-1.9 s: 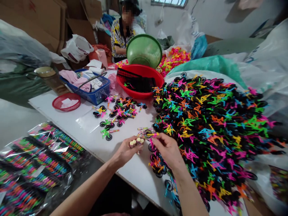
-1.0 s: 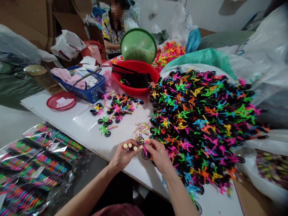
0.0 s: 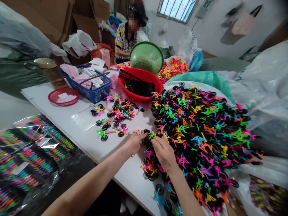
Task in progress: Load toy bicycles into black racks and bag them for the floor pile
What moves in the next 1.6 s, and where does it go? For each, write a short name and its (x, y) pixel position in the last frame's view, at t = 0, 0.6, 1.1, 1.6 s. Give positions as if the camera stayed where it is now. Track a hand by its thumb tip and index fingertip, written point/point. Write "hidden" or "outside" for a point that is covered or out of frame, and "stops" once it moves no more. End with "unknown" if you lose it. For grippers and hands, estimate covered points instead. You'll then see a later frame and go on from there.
bunch of small candy tubes: (140, 133) (144, 134) (135, 136) (137, 143)
green toy bicycle: (152, 136) (168, 133) (151, 139) (149, 145)
left hand: (149, 133)/(147, 133) (145, 135)/(149, 130) (147, 137)/(147, 134) (144, 147)/(142, 151)
right hand: (155, 143)/(150, 139) (167, 132)/(166, 131) (155, 144)/(160, 132) (152, 146)/(154, 152)

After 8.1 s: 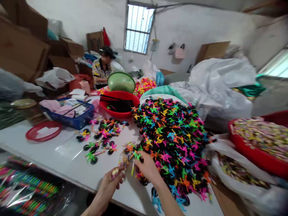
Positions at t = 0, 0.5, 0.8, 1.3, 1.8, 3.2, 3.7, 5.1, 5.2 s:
bunch of small candy tubes: (116, 172) (115, 158) (115, 148) (124, 143) (111, 167) (120, 155) (119, 161) (115, 157) (119, 156)
green toy bicycle: (136, 157) (127, 147) hidden hidden hidden hidden hidden hidden hidden
orange toy bicycle: hidden hidden hidden (130, 149) (131, 145) (131, 162) (128, 158) hidden hidden
left hand: (128, 170)/(127, 167) (120, 156)/(120, 154) (119, 147)/(119, 145) (122, 143)/(122, 142) (115, 161)/(116, 160) (129, 155)/(126, 155) (125, 159)/(125, 161) (118, 146)/(120, 149) (121, 145)/(122, 147)
right hand: (134, 156)/(132, 152) (133, 141)/(129, 141) (130, 142)/(128, 143) (133, 145)/(130, 146) (132, 145)/(130, 145) (130, 159)/(131, 166) (130, 155)/(132, 161) (119, 150)/(117, 150) (127, 146)/(124, 145)

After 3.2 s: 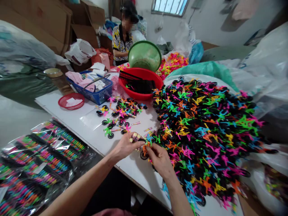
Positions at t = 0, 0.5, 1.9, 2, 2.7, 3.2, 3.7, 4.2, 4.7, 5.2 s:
bunch of small candy tubes: (135, 138) (133, 143) (130, 138) (134, 139) (159, 122) (166, 109) (159, 109) (148, 116) (139, 132) (134, 142)
green toy bicycle: hidden hidden hidden hidden hidden hidden hidden (158, 122) (156, 129) (146, 147)
left hand: (145, 141)/(141, 140) (140, 144)/(140, 145) (133, 127)/(135, 132) (137, 128)/(138, 130) (166, 117)/(164, 121) (169, 112)/(168, 108) (163, 110)/(163, 109) (156, 117)/(152, 120) (143, 132)/(145, 133) (143, 147)/(140, 150)
right hand: (146, 145)/(146, 151) (146, 141)/(147, 147) (134, 132)/(132, 131) (143, 130)/(139, 129) (175, 114)/(177, 109) (175, 117)/(176, 114) (168, 117)/(170, 116) (162, 120)/(162, 116) (155, 129)/(154, 131) (146, 143)/(147, 147)

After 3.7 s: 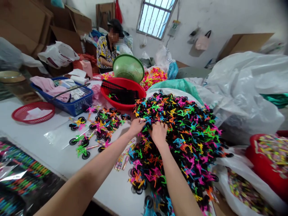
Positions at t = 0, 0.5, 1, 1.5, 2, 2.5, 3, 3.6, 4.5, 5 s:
bunch of small candy tubes: (142, 121) (129, 130) (119, 149) (112, 163) (96, 181) (84, 158) (113, 149) (108, 153) (105, 163) (98, 169)
green toy bicycle: hidden (140, 135) (138, 144) (126, 165) (112, 182) (87, 141) (87, 141) (87, 141) (87, 141) hidden
blue toy bicycle: hidden hidden (127, 148) (123, 147) (123, 147) (123, 147) (123, 147) (129, 144) (117, 156) (123, 120)
left hand: (145, 123)/(146, 121) (137, 132)/(133, 135) (124, 150)/(126, 149) (122, 168)/(118, 172) (110, 183)/(105, 190) (97, 154)/(97, 150) (115, 152)/(116, 152) (116, 156)/(115, 154) (112, 162)/(111, 161) (105, 161)/(106, 161)
right hand: (151, 129)/(152, 129) (143, 135)/(144, 130) (135, 145)/(135, 147) (126, 162)/(128, 167) (112, 179)/(114, 185) (117, 157)/(113, 155) (111, 155)/(112, 151) (130, 142)/(129, 141) (118, 157)/(121, 163) (126, 132)/(124, 131)

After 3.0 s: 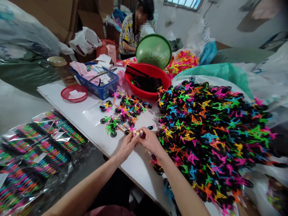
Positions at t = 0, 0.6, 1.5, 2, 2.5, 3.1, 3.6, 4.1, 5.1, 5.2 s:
bunch of small candy tubes: (137, 133) (133, 136) (131, 143) (125, 147) (134, 141) (137, 137) (137, 134) (134, 133) (132, 152) (129, 148)
blue toy bicycle: (151, 128) (152, 131) (142, 140) (145, 108) stops
yellow toy bicycle: hidden hidden hidden hidden hidden (171, 128) (145, 139) (143, 141) (140, 148) (138, 145)
left hand: (139, 136)/(139, 136) (140, 139)/(138, 138) (137, 144)/(136, 143) (131, 142)/(131, 143) (141, 136)/(139, 139) (145, 137)/(143, 136) (147, 134)/(144, 133) (144, 132)/(140, 137) (137, 152)/(137, 150) (136, 149)/(134, 146)
right hand: (136, 138)/(136, 135) (153, 130)/(151, 128) (143, 140)/(145, 147) (148, 120)/(146, 118) (143, 148)/(136, 145) (167, 127)/(165, 125) (146, 136)/(148, 127) (144, 139)/(145, 140) (141, 146)/(144, 151) (139, 142)/(140, 148)

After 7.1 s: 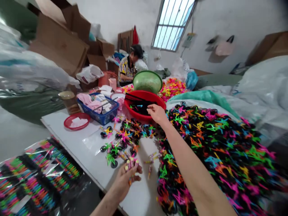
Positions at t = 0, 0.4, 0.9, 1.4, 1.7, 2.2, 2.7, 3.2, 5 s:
bunch of small candy tubes: (130, 166) (136, 168) (143, 137) (139, 130) (136, 129) (133, 146) (129, 168) (128, 167) (119, 180)
blue toy bicycle: (148, 130) (148, 130) (148, 135) (134, 150) stops
orange toy bicycle with blue handlebars: hidden hidden hidden (151, 140) (148, 142) (156, 137) (145, 149) (154, 147) (134, 208)
left hand: (136, 168)/(137, 168) (144, 168)/(142, 177) (146, 137)/(146, 138) (136, 135)/(139, 132) (138, 131)/(137, 129) (145, 152)/(148, 151) (135, 171)/(134, 174) (137, 167)/(135, 171) (126, 178)/(124, 180)
right hand: (150, 112)/(148, 110) (152, 132)/(148, 126) (155, 147)/(154, 147) (154, 149)/(149, 143) (149, 145)/(148, 141) (153, 136)/(154, 131) (146, 155)/(145, 148) (153, 138)/(149, 134) outside/(129, 206)

